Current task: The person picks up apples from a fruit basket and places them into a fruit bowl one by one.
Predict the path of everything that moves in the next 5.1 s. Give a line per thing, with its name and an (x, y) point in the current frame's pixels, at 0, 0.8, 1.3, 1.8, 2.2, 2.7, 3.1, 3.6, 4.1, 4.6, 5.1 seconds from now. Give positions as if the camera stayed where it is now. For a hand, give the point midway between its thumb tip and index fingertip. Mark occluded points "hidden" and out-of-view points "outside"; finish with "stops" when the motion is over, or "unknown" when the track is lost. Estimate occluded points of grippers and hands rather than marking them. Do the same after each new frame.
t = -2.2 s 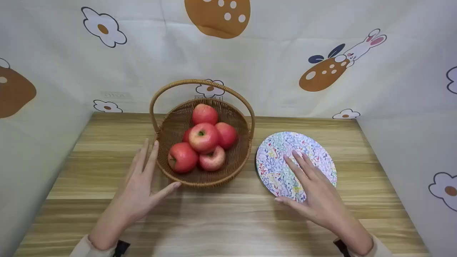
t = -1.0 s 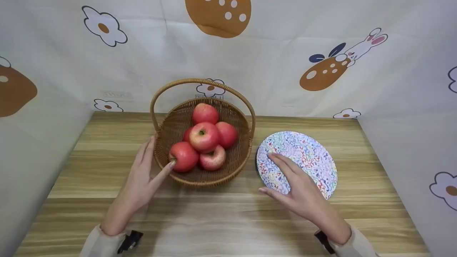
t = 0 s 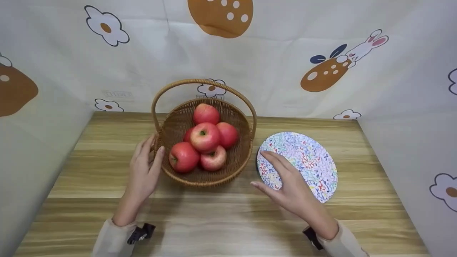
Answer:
right hand: (253, 169) (244, 163) (237, 158) (229, 154) (225, 149) (220, 146) (215, 143) (210, 142) (207, 136) (203, 134) (199, 135)

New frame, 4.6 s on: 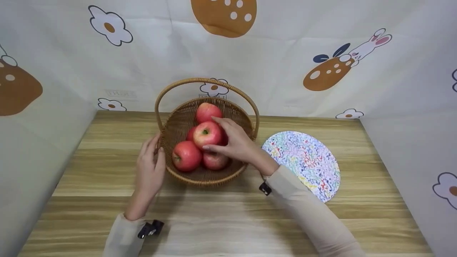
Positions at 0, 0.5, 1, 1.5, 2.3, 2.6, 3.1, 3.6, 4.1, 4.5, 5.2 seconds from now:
red apple: (208, 136) (208, 136) (207, 136) (208, 137) (209, 137) (210, 138) (212, 139) (214, 142) (216, 142) (218, 144) (221, 146)
right hand: (205, 133) (202, 134) (200, 135) (201, 135) (203, 136) (203, 136) (206, 138) (207, 141) (211, 142) (212, 144) (214, 145)

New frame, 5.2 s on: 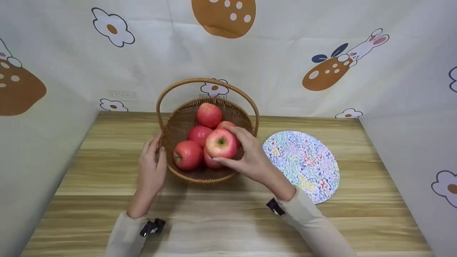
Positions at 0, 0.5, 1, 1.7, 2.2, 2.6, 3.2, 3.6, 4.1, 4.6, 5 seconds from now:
red apple: (221, 144) (223, 146) (229, 150) (237, 152) (240, 153) (243, 154) (247, 155) (250, 154) (252, 152) (256, 149) (260, 147)
right hand: (215, 144) (217, 148) (223, 149) (231, 152) (235, 153) (237, 155) (241, 156) (244, 154) (247, 152) (252, 150) (256, 147)

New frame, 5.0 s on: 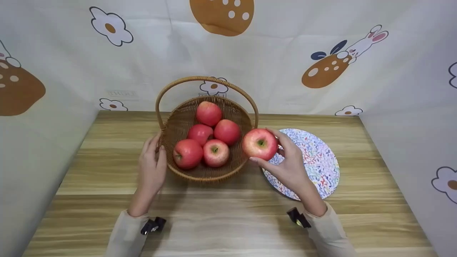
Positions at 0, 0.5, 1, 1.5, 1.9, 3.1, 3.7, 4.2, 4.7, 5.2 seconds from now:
red apple: (260, 145) (265, 142) (270, 139) (275, 136) (279, 135) (293, 131) (299, 131) (305, 132) (309, 132) (312, 134)
right hand: (256, 145) (261, 142) (266, 139) (272, 135) (276, 134) (290, 130) (297, 129) (303, 130) (307, 131) (310, 133)

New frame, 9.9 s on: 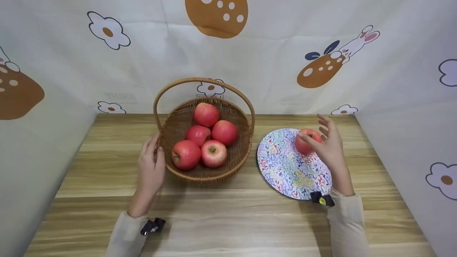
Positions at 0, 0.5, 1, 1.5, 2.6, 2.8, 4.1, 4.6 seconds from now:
right hand: (307, 127) (299, 128) (288, 130) (281, 133) (258, 143) (253, 143) (221, 146) (215, 146)

